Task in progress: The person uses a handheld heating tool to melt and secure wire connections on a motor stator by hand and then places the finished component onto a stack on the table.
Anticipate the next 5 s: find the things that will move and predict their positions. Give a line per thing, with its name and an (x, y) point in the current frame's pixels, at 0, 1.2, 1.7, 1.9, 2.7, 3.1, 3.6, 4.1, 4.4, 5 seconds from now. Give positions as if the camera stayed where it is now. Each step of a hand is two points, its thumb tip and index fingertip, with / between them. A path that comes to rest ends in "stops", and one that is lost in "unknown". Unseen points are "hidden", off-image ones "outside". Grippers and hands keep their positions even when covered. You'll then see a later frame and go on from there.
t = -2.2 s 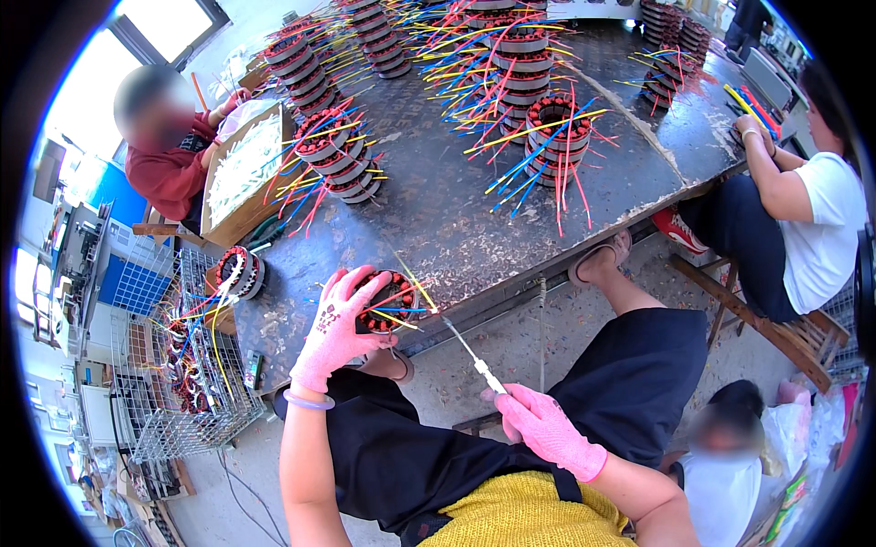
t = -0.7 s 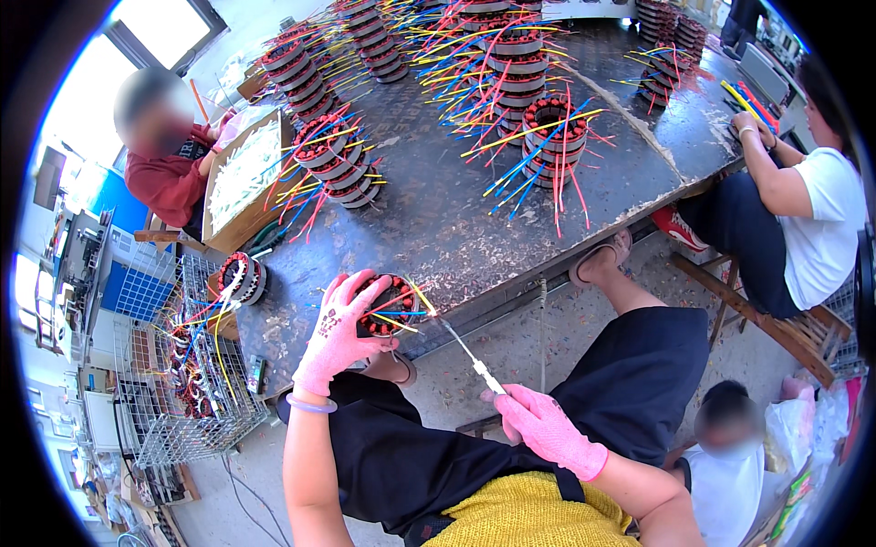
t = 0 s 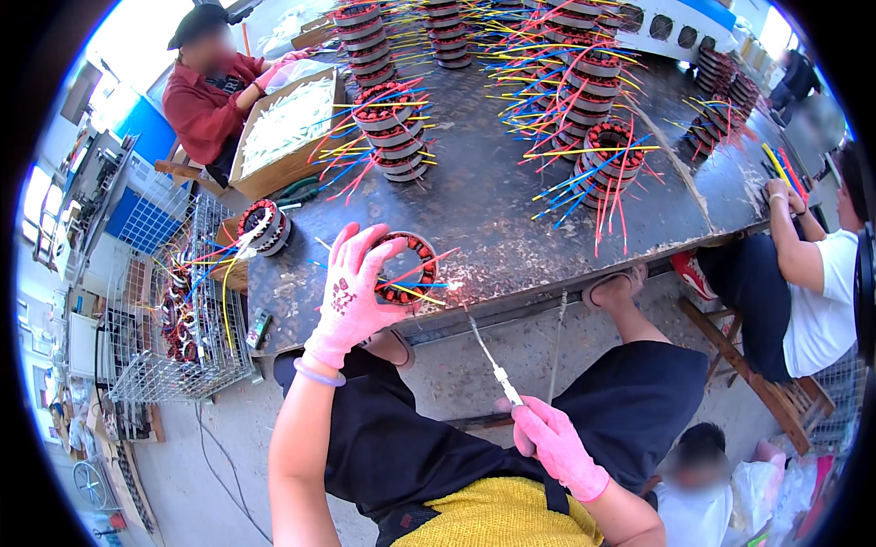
handheld gas torch: (504, 382) (494, 380) (494, 380) (494, 380) (495, 381) (525, 373) (538, 364) (511, 365) stops
motor stator with colored wires: (401, 269) (399, 266) (398, 267) (398, 268) (398, 268) (398, 274) (409, 289) stops
left hand: (409, 304)/(402, 241) (407, 297)/(397, 239) (405, 300)/(396, 240) (405, 299)/(394, 240) (406, 301)/(396, 241) (417, 320)/(388, 244) (413, 332)/(409, 259) (403, 331)/(422, 263) (398, 327)/(420, 260) (402, 325)/(417, 254)
right hand: (517, 409)/(498, 407) (509, 410)/(487, 407) (507, 411)/(486, 407) (507, 411)/(488, 407) (508, 411)/(487, 407) (536, 401)/(516, 397) (547, 395)/(529, 388) (524, 395)/(508, 393) stops

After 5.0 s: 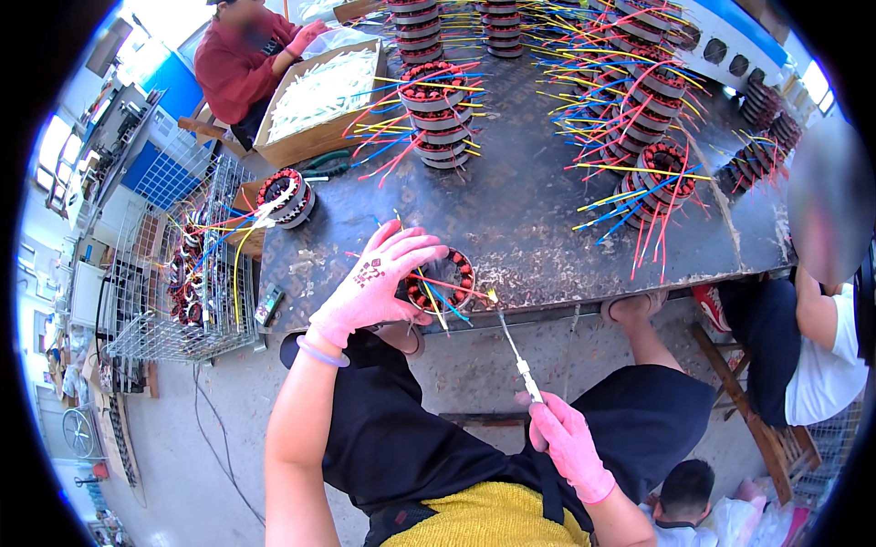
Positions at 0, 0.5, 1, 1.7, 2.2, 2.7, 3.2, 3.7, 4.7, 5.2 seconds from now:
handheld gas torch: (527, 376) (523, 376) (521, 376) (519, 375) (518, 375) (519, 374) (517, 375) (519, 375) (615, 377) (617, 366)
motor stator with colored wires: (437, 280) (437, 281) (434, 280) (434, 279) (434, 279) (434, 279) (433, 279) (432, 279) (393, 55) (424, 77)
right hand: (536, 406)/(518, 402) (531, 409)/(514, 400) (529, 408)/(512, 403) (528, 406)/(511, 403) (528, 406)/(511, 403) (528, 406)/(511, 403) (526, 405)/(509, 402) (527, 406)/(509, 402) (619, 411)/(607, 436) (619, 401)/(598, 404)

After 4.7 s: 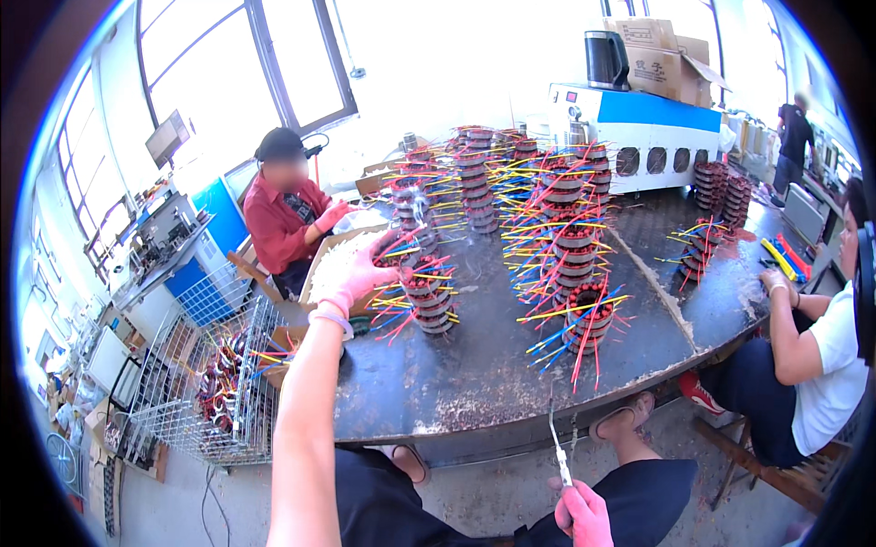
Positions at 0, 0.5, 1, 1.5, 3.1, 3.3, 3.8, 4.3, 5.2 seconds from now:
handheld gas torch: (563, 462) (569, 456) (570, 458) (610, 457) (508, 489) (496, 490) stops
motor stator with colored wires: (398, 250) (422, 262) (417, 263) (421, 258) stops
motor stator with colored wires: (591, 301) (591, 301) (591, 301) (591, 301) (430, 404) stops
left hand: (406, 275)/(397, 233) (431, 279)/(420, 242) (421, 286)/(414, 240) (569, 334)/(560, 290) (429, 434)/(435, 378) stops
right hand: (570, 487)/(564, 508) (573, 482)/(557, 487) (574, 485)/(562, 499) (611, 484)/(591, 478) (512, 509)/(502, 508) (501, 509)/(492, 510) stops

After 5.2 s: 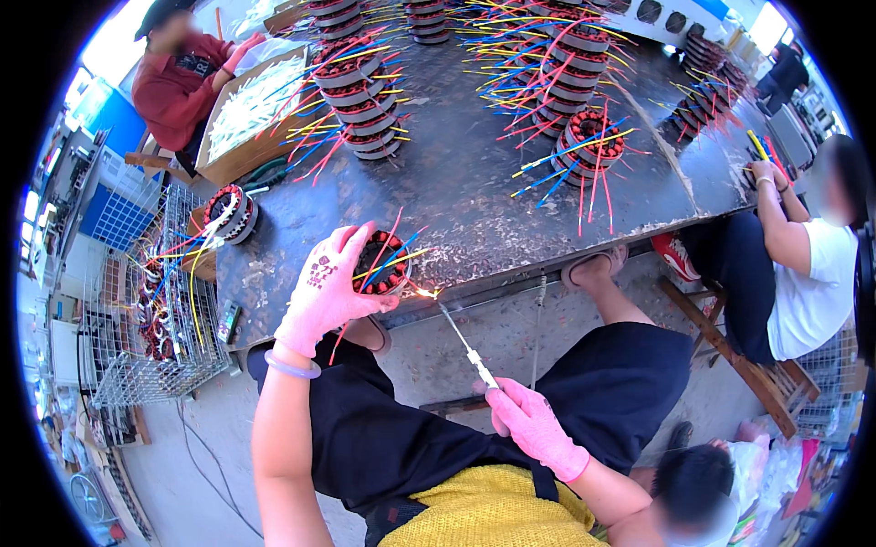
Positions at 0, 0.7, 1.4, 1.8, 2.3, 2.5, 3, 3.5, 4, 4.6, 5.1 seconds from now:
left hand: (389, 303)/(370, 224) (390, 303)/(370, 224) (387, 302)/(371, 224) (388, 303)/(371, 223) (387, 302)/(370, 224) (387, 302)/(370, 224) (388, 302)/(370, 225) (383, 305)/(375, 225) (387, 307)/(391, 234) stops

